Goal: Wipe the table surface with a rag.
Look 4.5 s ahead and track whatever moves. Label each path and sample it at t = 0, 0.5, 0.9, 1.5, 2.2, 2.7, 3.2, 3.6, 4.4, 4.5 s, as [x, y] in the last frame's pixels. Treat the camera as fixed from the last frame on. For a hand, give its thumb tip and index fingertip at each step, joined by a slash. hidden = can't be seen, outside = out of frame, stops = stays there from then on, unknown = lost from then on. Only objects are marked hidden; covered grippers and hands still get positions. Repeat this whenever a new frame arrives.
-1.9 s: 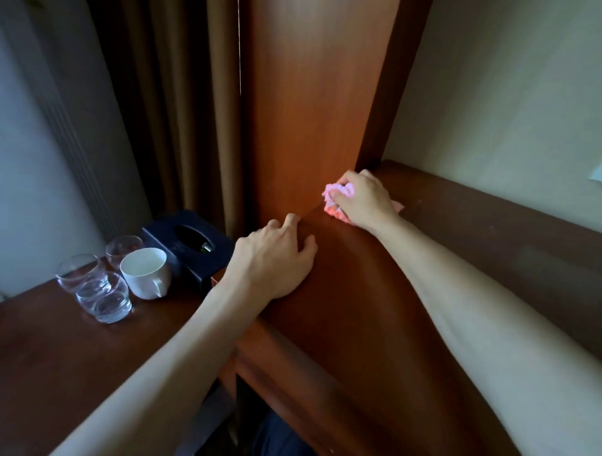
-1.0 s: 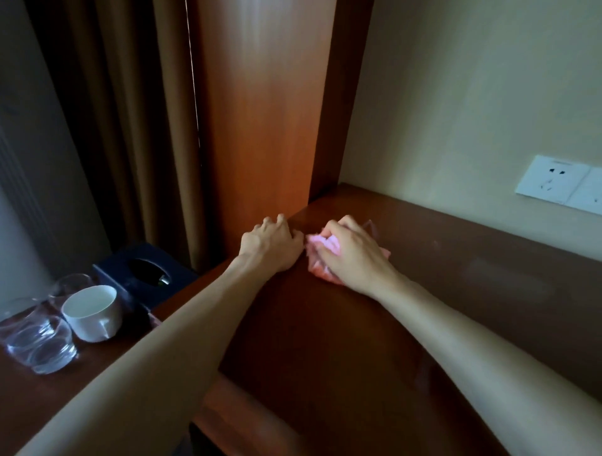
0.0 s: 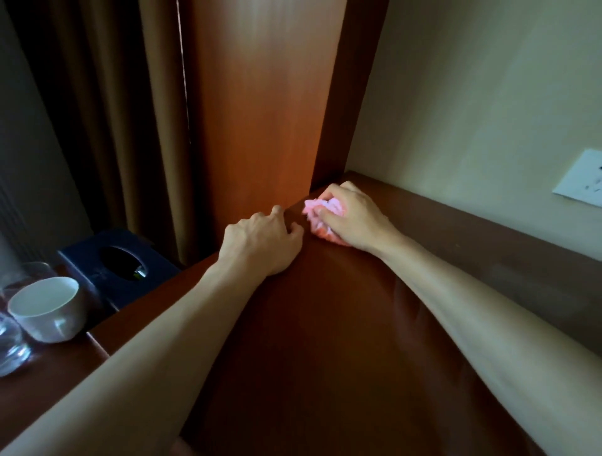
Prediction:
pink rag: [323, 217] [320, 210] [342, 240] [337, 184] [355, 189] [339, 188] [345, 185] [352, 239] [366, 197] [365, 191]
left hand: [297, 217]/[280, 213] [297, 217]/[280, 213] [308, 211]/[288, 211] [316, 207]/[301, 195] [319, 208]/[302, 191] [319, 208]/[302, 193] stops
right hand: [320, 206]/[321, 205] [323, 199]/[326, 197] [327, 224]/[331, 226] [333, 174]/[334, 175] [350, 181]/[352, 184] [346, 178]/[353, 171] [348, 177]/[348, 181] [342, 237]/[336, 232] [365, 187]/[360, 189] [367, 183]/[364, 185]

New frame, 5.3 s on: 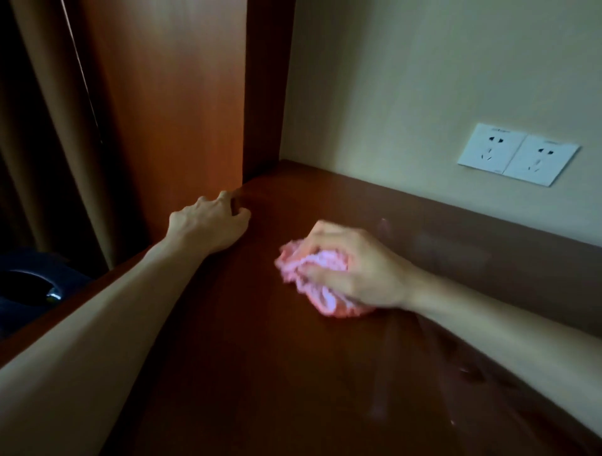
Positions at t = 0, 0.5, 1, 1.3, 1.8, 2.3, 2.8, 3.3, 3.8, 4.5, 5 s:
pink rag: [318, 277] [319, 178] [311, 223] [331, 275] [330, 191] [326, 200] [332, 314] [329, 282] [340, 307] [286, 347] [304, 358]
left hand: [248, 202]/[228, 193] [247, 201]/[231, 190] [247, 204]/[229, 192] [296, 229]/[289, 186] [298, 227]/[290, 204] [293, 224]/[285, 202] [289, 228]/[280, 204] [286, 226]/[281, 205] stops
right hand: [302, 269]/[300, 264] [317, 172]/[317, 177] [313, 211]/[316, 215] [317, 263]/[325, 264] [334, 183]/[333, 188] [327, 192]/[332, 197] [323, 306]/[319, 296] [324, 271]/[328, 269] [329, 298]/[327, 290] [268, 341]/[267, 313] [285, 355]/[293, 346]

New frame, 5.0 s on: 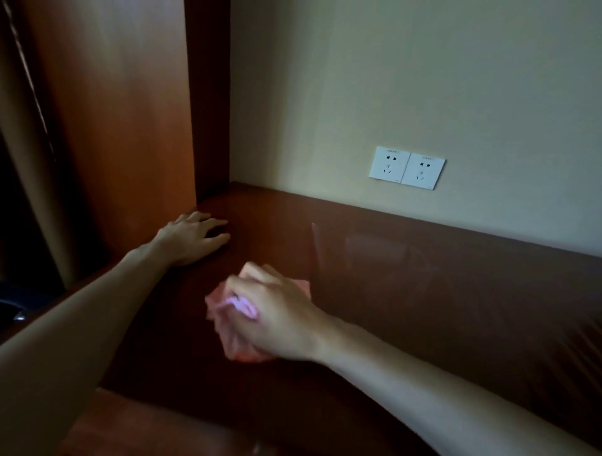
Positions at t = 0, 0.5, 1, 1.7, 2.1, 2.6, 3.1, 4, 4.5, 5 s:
pink rag: [240, 314] [264, 234] [267, 206] hidden hidden [294, 206] [304, 230] [293, 218] [298, 217] [297, 206]
right hand: [226, 313]/[231, 307] [263, 224]/[268, 225] [267, 199]/[270, 204] unknown

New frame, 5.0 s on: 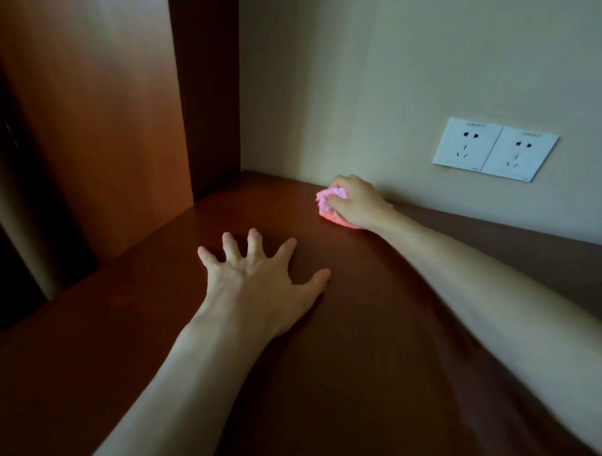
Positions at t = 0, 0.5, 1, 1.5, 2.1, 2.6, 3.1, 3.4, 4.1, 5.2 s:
pink rag: [330, 205] [322, 240] outside [441, 454] outside outside outside outside [449, 339] [439, 346]
left hand: [329, 270]/[294, 233] [315, 259]/[288, 234] [335, 427]/[301, 338] [331, 421]/[301, 334] [335, 427]/[303, 335] [333, 424]/[301, 333] [333, 429]/[302, 335] [337, 428]/[303, 335] [407, 298]/[377, 267] [400, 304]/[362, 260]
right hand: [331, 199]/[330, 201] [317, 231]/[327, 232] outside [439, 444]/[438, 425] outside outside outside outside [443, 325]/[459, 326] [434, 331]/[432, 324]

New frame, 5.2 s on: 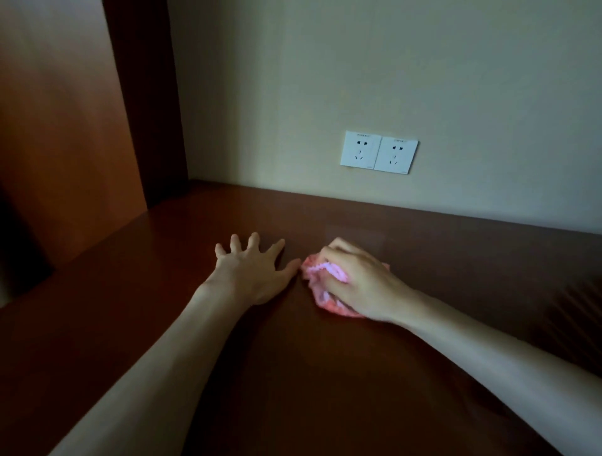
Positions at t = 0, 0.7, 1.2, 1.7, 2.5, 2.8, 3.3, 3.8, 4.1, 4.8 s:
pink rag: [325, 282] [293, 203] [347, 310] [322, 206] [382, 340] [354, 253] [334, 207] [390, 326] [360, 254] [361, 269]
left hand: [301, 260]/[281, 237] [300, 258]/[284, 234] [306, 269]/[280, 241] [305, 265]/[285, 239] [329, 276]/[313, 240] [336, 282]/[324, 251] [337, 280]/[326, 248] [341, 282]/[326, 253] stops
right hand: [321, 273]/[322, 269] [295, 200]/[296, 203] [349, 306]/[354, 304] [325, 199]/[328, 203] [377, 335]/[379, 332] [352, 245]/[358, 247] [339, 201]/[340, 203] [388, 319]/[398, 318] [359, 247]/[366, 247] [361, 263]/[370, 264]

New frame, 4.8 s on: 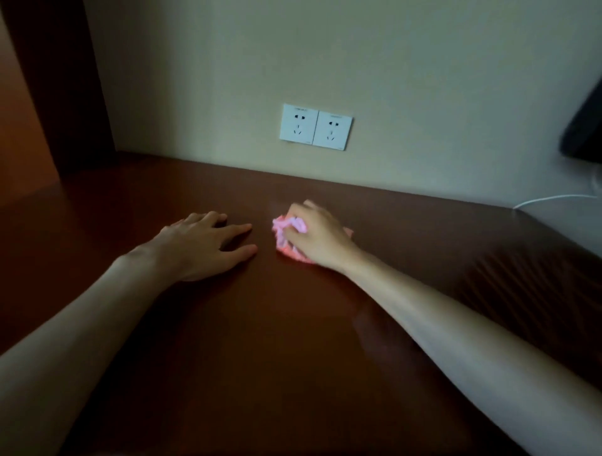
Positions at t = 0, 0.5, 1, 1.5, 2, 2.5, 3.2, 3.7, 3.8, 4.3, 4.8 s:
pink rag: [289, 236] [293, 265] [272, 196] [280, 272] [275, 206] [277, 197] [285, 224] [279, 192] [281, 198] [289, 252] [273, 193]
right hand: [289, 230]/[297, 231] [288, 259]/[297, 256] [274, 191]/[278, 191] [277, 265]/[287, 262] [276, 200]/[281, 202] [280, 192]/[275, 199] [284, 214]/[269, 206] [282, 184]/[274, 183] [283, 190]/[277, 187] [285, 236]/[272, 232] [276, 185]/[269, 186]

